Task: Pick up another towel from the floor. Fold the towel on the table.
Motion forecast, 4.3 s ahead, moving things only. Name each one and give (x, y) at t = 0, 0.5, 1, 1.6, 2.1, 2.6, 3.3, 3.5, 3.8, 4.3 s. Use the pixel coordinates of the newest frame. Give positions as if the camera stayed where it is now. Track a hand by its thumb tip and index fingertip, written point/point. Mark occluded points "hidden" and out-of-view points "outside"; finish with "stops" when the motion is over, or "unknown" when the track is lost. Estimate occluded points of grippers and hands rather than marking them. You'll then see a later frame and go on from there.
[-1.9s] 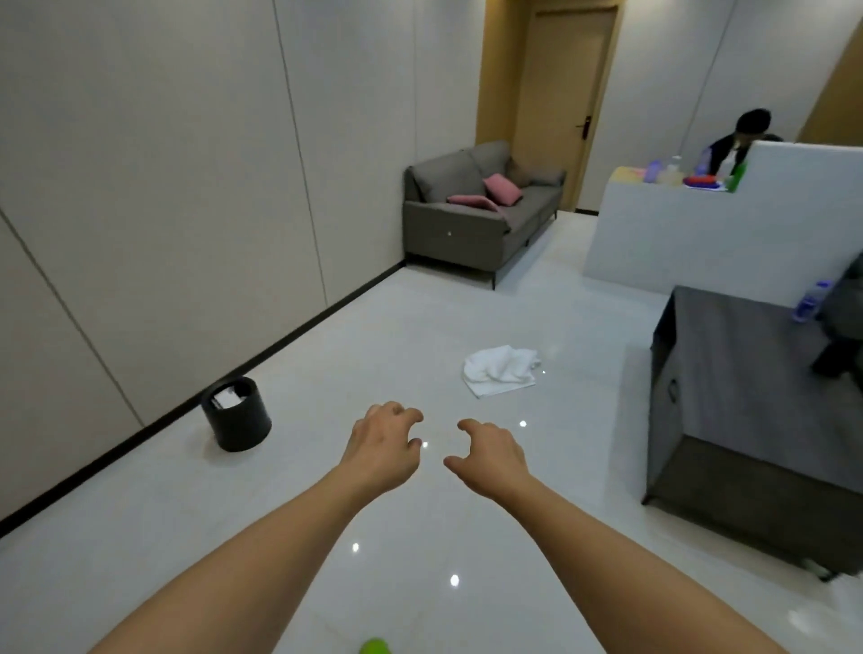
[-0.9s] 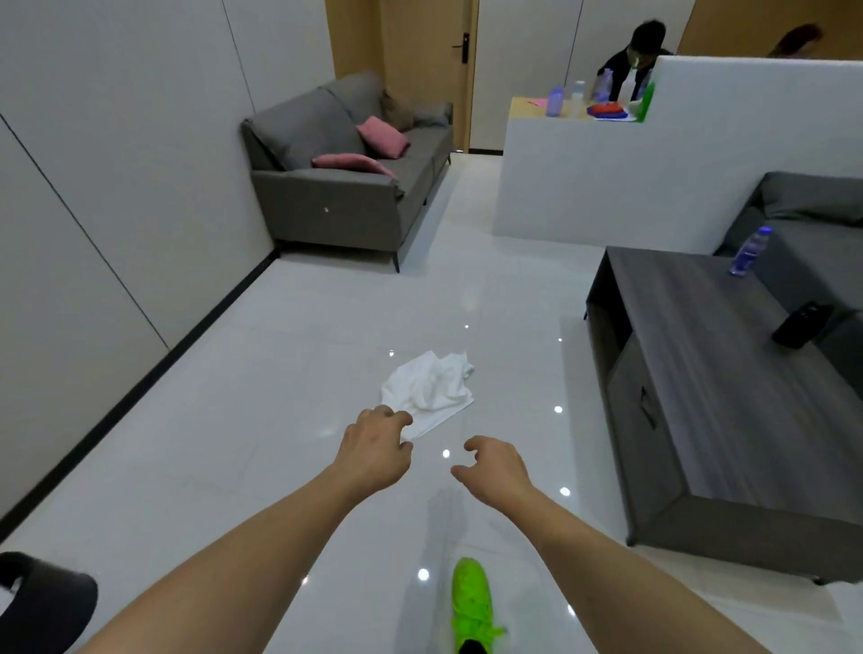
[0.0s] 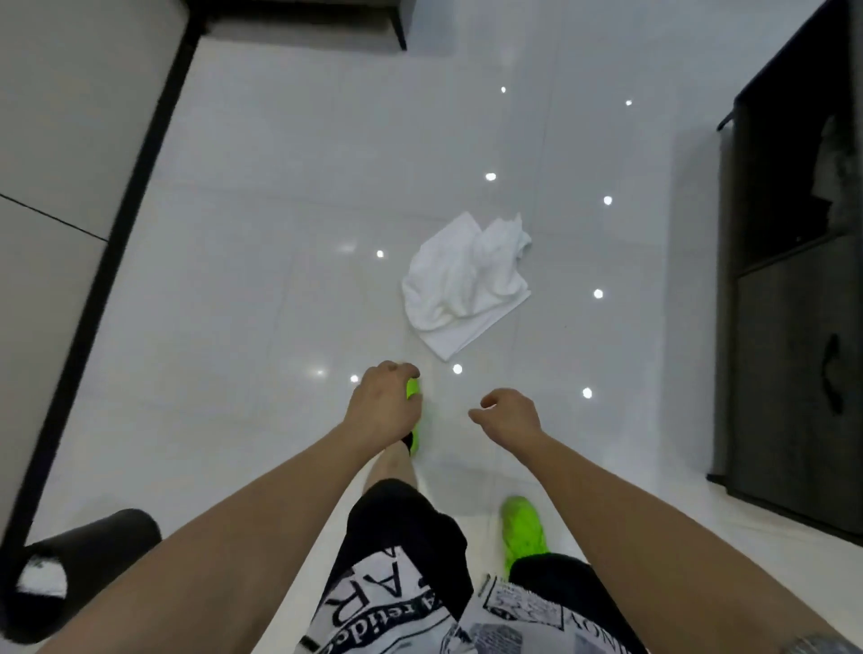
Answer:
white towel: (462, 287) (462, 287) (451, 304) (464, 277) (549, 294) outside outside outside outside outside
left hand: (414, 395)/(415, 374) (404, 341)/(405, 334) (402, 355)/(402, 353) (431, 300)/(432, 295) (680, 230)/(729, 186) unknown
right hand: (471, 414)/(482, 411) (432, 353)/(435, 359) (432, 350)/(439, 353) (464, 301)/(462, 302) (744, 205)/(740, 212) unknown

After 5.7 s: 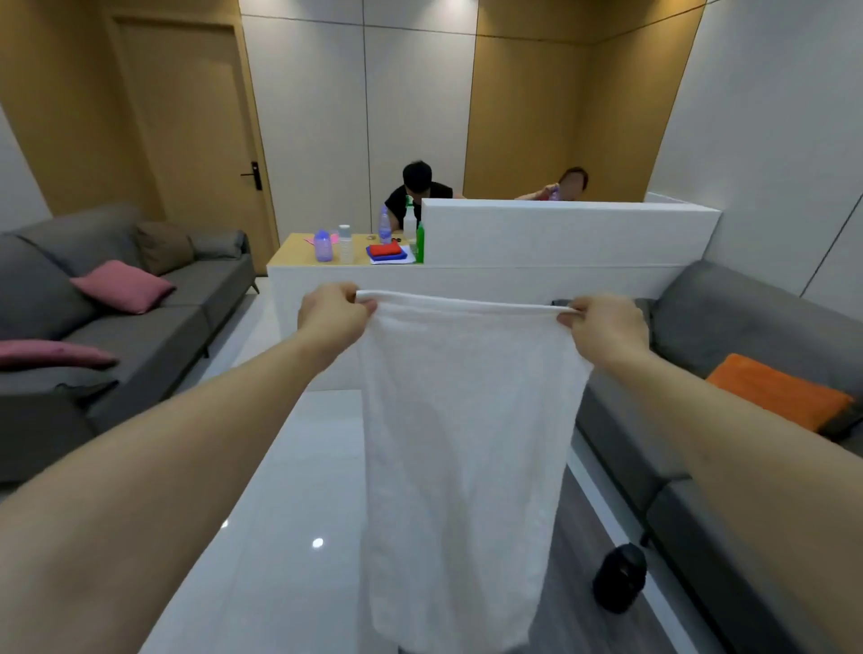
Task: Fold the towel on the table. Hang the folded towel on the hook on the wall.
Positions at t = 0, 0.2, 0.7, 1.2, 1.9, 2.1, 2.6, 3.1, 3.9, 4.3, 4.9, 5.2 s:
white towel: (461, 465) (467, 376) (545, 466) outside outside outside outside outside outside outside hidden hidden
left hand: (369, 298)/(370, 307) (384, 255)/(385, 262) (442, 465)/(455, 470) outside outside outside outside outside outside outside unknown
right hand: (564, 312)/(567, 322) (595, 279)/(580, 280) (640, 475)/(623, 466) outside outside outside outside outside outside outside unknown

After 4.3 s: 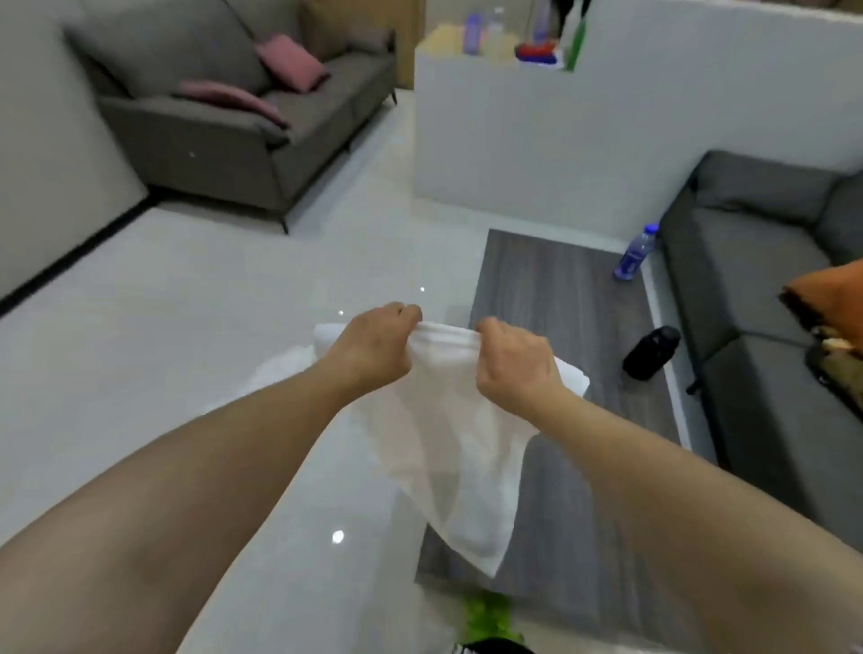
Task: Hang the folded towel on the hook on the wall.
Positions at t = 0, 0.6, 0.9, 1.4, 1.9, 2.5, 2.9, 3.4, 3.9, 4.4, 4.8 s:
white towel: (456, 432) outside hidden hidden hidden hidden hidden hidden hidden hidden hidden
left hand: (391, 344)/(410, 325) outside unknown
right hand: (489, 350)/(487, 340) outside unknown

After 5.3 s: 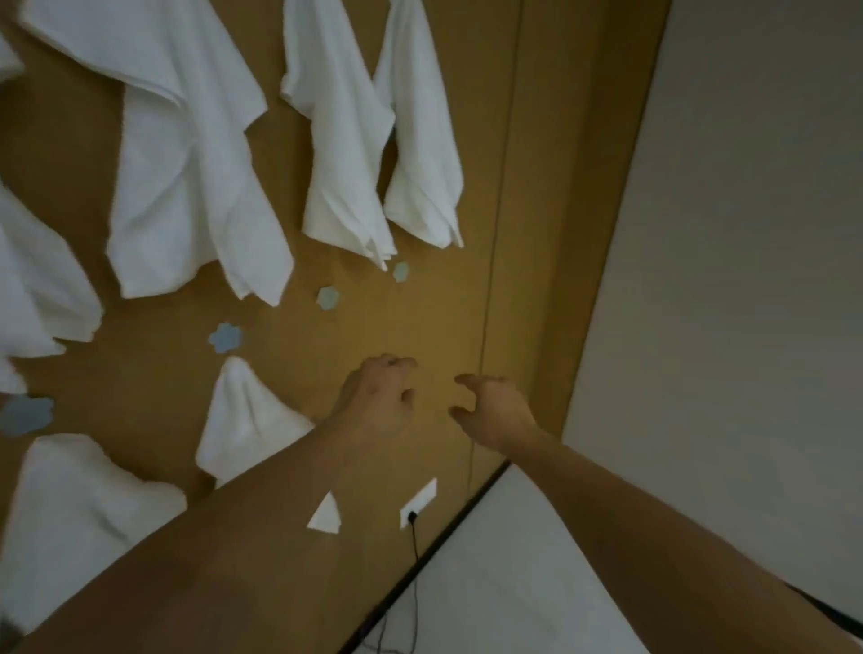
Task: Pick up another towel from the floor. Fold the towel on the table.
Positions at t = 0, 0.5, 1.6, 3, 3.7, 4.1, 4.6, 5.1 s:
left hand: (412, 385)/(412, 357) outside unknown
right hand: (447, 407)/(455, 375) outside unknown

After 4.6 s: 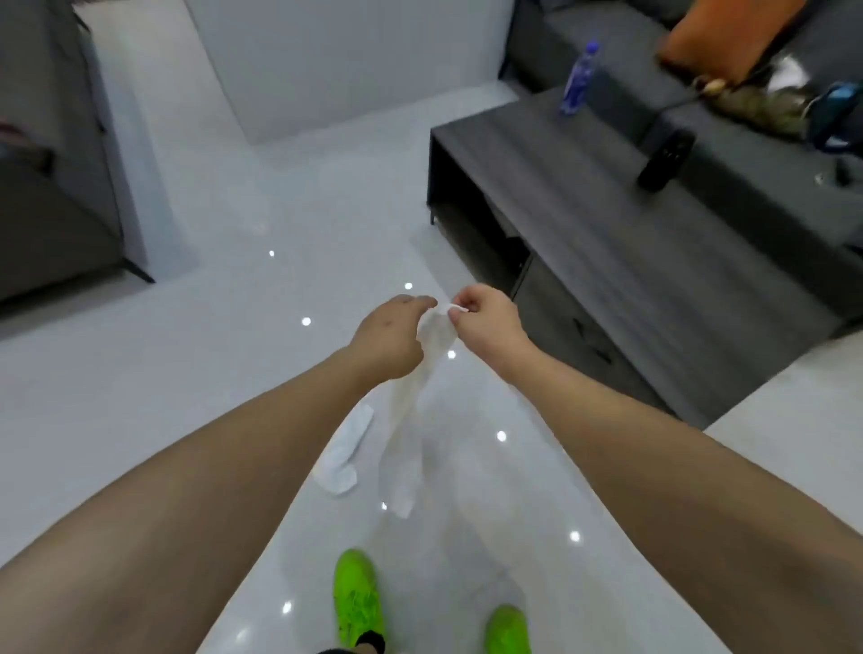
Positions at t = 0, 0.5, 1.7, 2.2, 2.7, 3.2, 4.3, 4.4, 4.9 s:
white towel: (407, 411) (669, 266) (754, 48) (715, 31) (625, 44) outside (749, 315) (750, 317) (705, 291)
left hand: (415, 338)/(434, 303) outside outside outside outside outside (775, 361)/(764, 368) (769, 349)/(757, 356) (690, 247)/(688, 255)
right hand: (455, 310)/(450, 313) outside outside outside outside outside outside outside (813, 205)/(805, 210)

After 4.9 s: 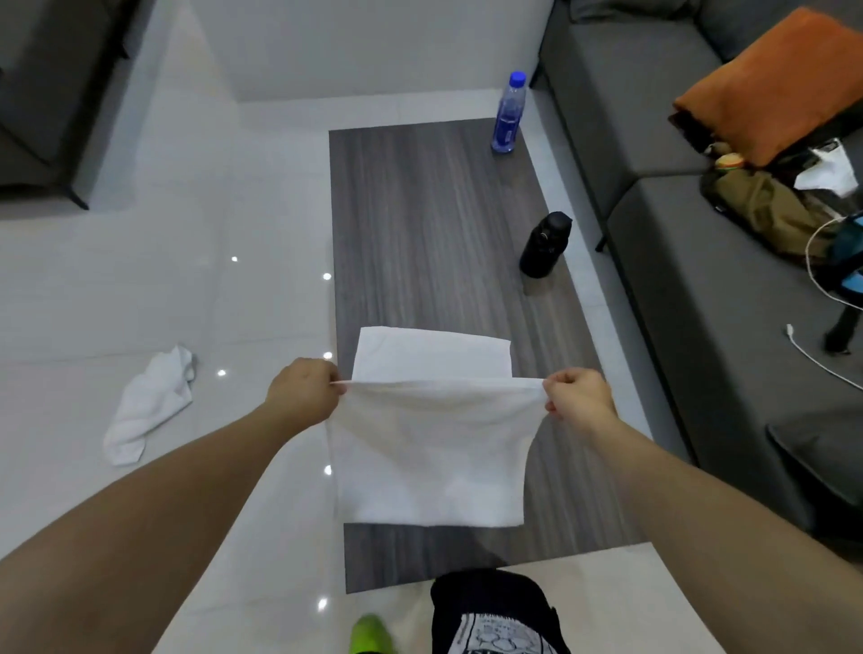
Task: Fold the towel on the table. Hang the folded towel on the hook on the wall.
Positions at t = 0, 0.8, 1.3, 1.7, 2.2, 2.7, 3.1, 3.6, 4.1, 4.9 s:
white towel: (434, 432) (433, 394) (432, 394) (398, 411) outside hidden hidden hidden hidden hidden
left hand: (338, 381)/(334, 389) (387, 494)/(394, 483) (382, 500)/(388, 487) (330, 447)/(340, 441) outside unknown
right hand: (555, 384)/(545, 387) (453, 485)/(455, 477) (471, 498)/(462, 490) (441, 427)/(436, 422) outside unknown

